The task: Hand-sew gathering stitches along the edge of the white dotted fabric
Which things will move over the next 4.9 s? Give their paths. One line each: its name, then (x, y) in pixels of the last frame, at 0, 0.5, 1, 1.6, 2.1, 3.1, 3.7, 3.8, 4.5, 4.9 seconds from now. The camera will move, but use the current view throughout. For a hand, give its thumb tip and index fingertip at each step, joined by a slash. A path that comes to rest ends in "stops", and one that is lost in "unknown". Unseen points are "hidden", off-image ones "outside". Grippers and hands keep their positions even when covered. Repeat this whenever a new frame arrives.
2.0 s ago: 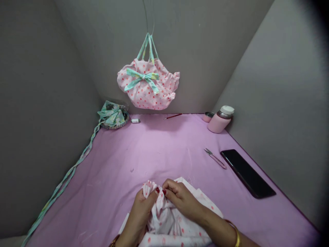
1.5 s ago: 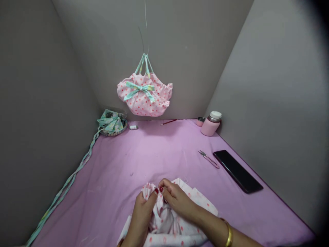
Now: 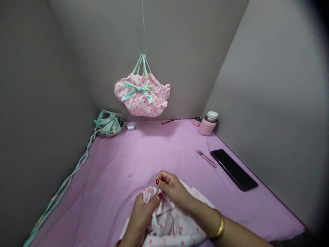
white fabric with pink dots: (170, 221) (170, 219) (171, 219) (174, 217) (174, 216) (174, 214) (174, 214) (173, 214) (173, 213) (176, 213)
sewing needle with white thread: (157, 185) (157, 189) (159, 184) (175, 147) (232, 120) (168, 150) (177, 180) (178, 180) (185, 182) (185, 177)
left hand: (162, 194)/(160, 198) (161, 195)/(158, 200) (161, 194)/(158, 200) (160, 192)/(157, 200) (153, 188)/(151, 193) (155, 189)/(153, 196) (153, 187)/(151, 193) (152, 187)/(149, 192) (150, 190)/(148, 195) (154, 202)/(156, 205)
right hand: (156, 182)/(160, 186) (157, 188)/(161, 192) (156, 181)/(160, 186) (175, 147)/(177, 149) (231, 116)/(234, 120) (168, 148)/(168, 153) (177, 196)/(181, 193) (178, 197)/(187, 195) (184, 187)/(193, 192) (185, 177)/(188, 183)

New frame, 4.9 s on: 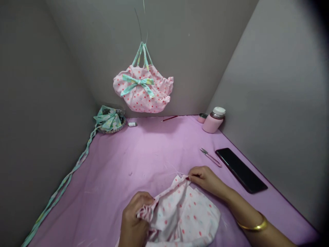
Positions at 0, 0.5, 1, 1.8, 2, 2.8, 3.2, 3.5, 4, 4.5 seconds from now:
white fabric with pink dots: (177, 215) (180, 219) (179, 221) (175, 225) (175, 225) (169, 219) (164, 211) (162, 207) stops
sewing needle with white thread: (188, 177) (187, 174) (187, 175) (176, 205) (179, 206) (162, 179) (153, 176) (149, 179) (147, 182) (146, 182)
left hand: (154, 204)/(156, 207) (161, 221)/(166, 228) (167, 225)/(171, 221) (163, 223)/(169, 219) (164, 224)/(169, 219) (150, 192)/(148, 199) (144, 186)/(140, 194) (143, 185)/(140, 193) (143, 184)/(142, 191) (144, 184)/(142, 191)
right hand: (188, 177)/(190, 183) (188, 175)/(186, 179) (188, 175)/(186, 179) (181, 206)/(175, 209) (183, 205)/(179, 209) (164, 179)/(162, 183) (154, 176)/(155, 180) (152, 179)/(150, 185) (156, 183)/(145, 182) (156, 183)/(145, 182)

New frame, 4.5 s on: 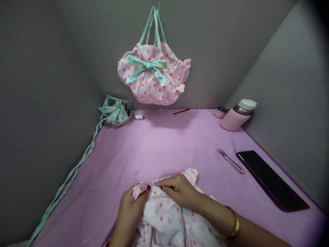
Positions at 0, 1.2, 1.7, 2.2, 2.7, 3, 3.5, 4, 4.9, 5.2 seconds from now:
left hand: (151, 187)/(148, 194) (151, 188)/(150, 193) (157, 188)/(155, 191) (158, 190)/(158, 191) (159, 190)/(157, 192) (154, 187)/(153, 192) (150, 194)/(150, 203) (152, 187)/(148, 195) (157, 187)/(156, 191) (157, 186)/(155, 189)
right hand: (165, 187)/(152, 185) (164, 188)/(154, 189) (164, 188)/(155, 188) (164, 190)/(157, 190) (163, 189)/(157, 190) (163, 188)/(156, 189) (164, 188)/(155, 190) (165, 188)/(155, 189) (162, 188)/(157, 192) (162, 188)/(155, 178)

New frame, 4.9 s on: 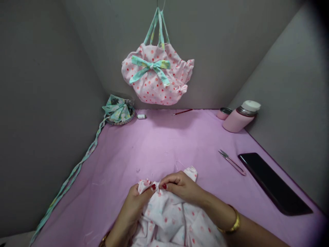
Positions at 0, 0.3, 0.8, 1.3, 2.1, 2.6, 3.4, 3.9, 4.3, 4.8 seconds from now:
left hand: (158, 185)/(156, 189) (158, 184)/(156, 188) (154, 185)/(154, 189) (152, 189)/(149, 195) (154, 184)/(151, 189) (157, 185)/(158, 188) (160, 190)/(160, 190) (159, 189)/(159, 191) (157, 185)/(157, 189) (154, 185)/(154, 190)
right hand: (163, 187)/(158, 190) (162, 186)/(156, 176) (164, 187)/(156, 186) (164, 187)/(154, 186) (163, 186)/(157, 188) (163, 185)/(159, 187) (163, 187)/(158, 189) (163, 188)/(157, 188) stops

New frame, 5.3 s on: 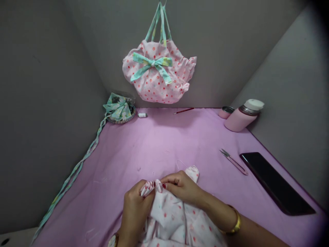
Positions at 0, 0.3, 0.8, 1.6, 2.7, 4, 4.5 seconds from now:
white fabric with pink dots: (175, 216) (175, 217) (173, 216) (172, 215) (174, 215) (181, 221) (180, 220)
sewing needle with white thread: (159, 183) (160, 183) (160, 182) (161, 183) (162, 181) (220, 142) (231, 199)
left hand: (152, 187)/(153, 196) (155, 190)/(159, 194) (156, 183)/(153, 188) (158, 184)/(160, 187) (161, 183)/(158, 187) (156, 187)/(157, 188) (154, 187)/(154, 188)
right hand: (165, 186)/(155, 185) (165, 186)/(156, 186) (164, 185)/(158, 187) (164, 185)/(159, 186) (164, 184)/(163, 189) (221, 148)/(218, 144) (240, 208)/(227, 202)

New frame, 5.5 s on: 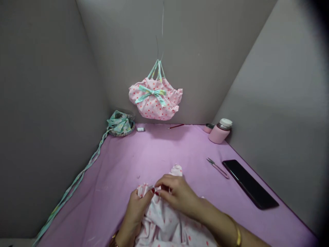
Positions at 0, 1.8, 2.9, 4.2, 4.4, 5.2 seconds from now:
white fabric with pink dots: (170, 220) (174, 211) (174, 211) (184, 228) (184, 227) (181, 226)
sewing needle with white thread: (155, 189) (242, 145) hidden (215, 195) (193, 180) (170, 204)
left hand: (156, 189)/(151, 194) (154, 188)/(154, 180) (149, 185)/(147, 177) (166, 202)/(163, 207) (167, 203)/(163, 210) (158, 210)/(162, 215)
right hand: (159, 188)/(155, 189) (234, 141)/(237, 145) unknown

